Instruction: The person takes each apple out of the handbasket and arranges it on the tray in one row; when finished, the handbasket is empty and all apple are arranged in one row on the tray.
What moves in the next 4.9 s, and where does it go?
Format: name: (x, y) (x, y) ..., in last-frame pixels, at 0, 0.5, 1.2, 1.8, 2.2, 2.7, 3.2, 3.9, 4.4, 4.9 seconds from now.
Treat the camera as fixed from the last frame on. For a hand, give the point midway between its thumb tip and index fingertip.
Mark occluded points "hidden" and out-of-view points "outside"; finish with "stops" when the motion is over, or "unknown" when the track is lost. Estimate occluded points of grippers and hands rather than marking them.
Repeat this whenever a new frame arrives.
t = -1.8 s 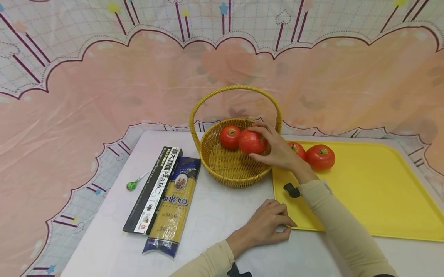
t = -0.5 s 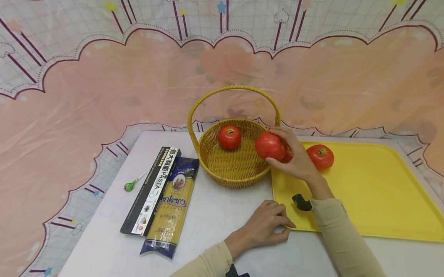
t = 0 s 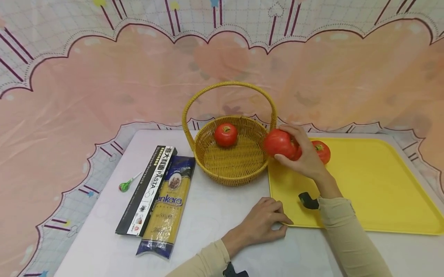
red apple: (280, 145) (294, 142) (301, 142) (309, 141) (314, 140) (318, 139) (324, 139) (332, 140) (337, 142) (339, 142)
right hand: (273, 144) (287, 138) (293, 138) (299, 138) (305, 135) (310, 134) (314, 135) (322, 135) (328, 135) (330, 135)

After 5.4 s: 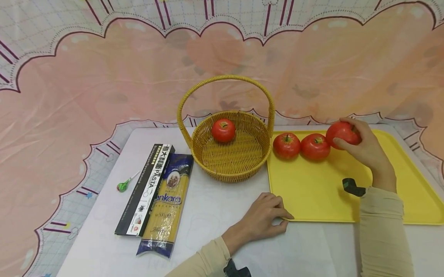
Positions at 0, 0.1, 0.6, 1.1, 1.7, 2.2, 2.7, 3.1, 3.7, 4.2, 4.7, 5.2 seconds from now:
red apple: (343, 135) (343, 136) (345, 137) (343, 141) (342, 143) (342, 143) stops
right hand: (333, 128) (333, 128) (335, 132) (332, 136) (330, 137) (330, 137) (331, 135) (326, 129) (307, 130) (286, 136) (270, 140) (253, 143)

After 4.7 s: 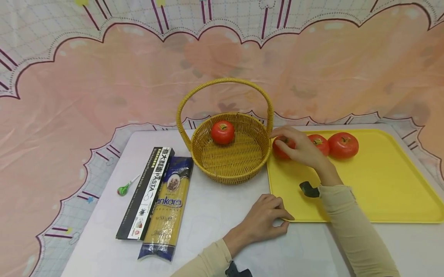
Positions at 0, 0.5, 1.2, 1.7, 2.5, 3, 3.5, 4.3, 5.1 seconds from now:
red apple: (223, 132) (223, 132) (223, 132) (223, 132) (223, 132) (222, 133) (225, 134) (233, 144) (238, 146)
right hand: (269, 141) (253, 144) (238, 143) (230, 139) (220, 138) (219, 136) (218, 141) (223, 146) (227, 148)

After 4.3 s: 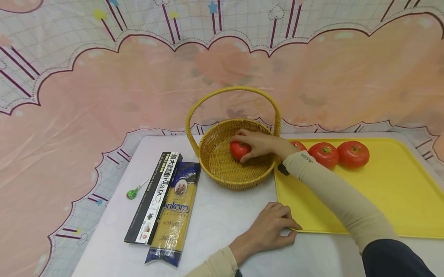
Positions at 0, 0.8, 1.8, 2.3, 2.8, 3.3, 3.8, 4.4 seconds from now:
red apple: (241, 150) (245, 152) (253, 150) (260, 151) (268, 151) (281, 150) (290, 151) (305, 148)
right hand: (231, 152) (234, 154) (242, 151) (250, 152) (258, 153) (273, 149) (281, 149) (294, 144)

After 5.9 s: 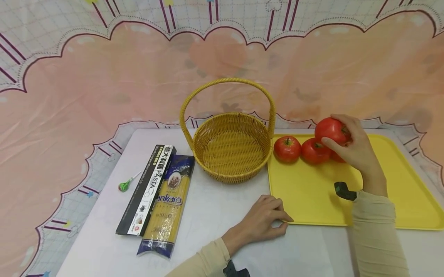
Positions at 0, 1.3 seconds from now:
red apple: (332, 132) (373, 137)
right hand: (321, 128) (360, 132)

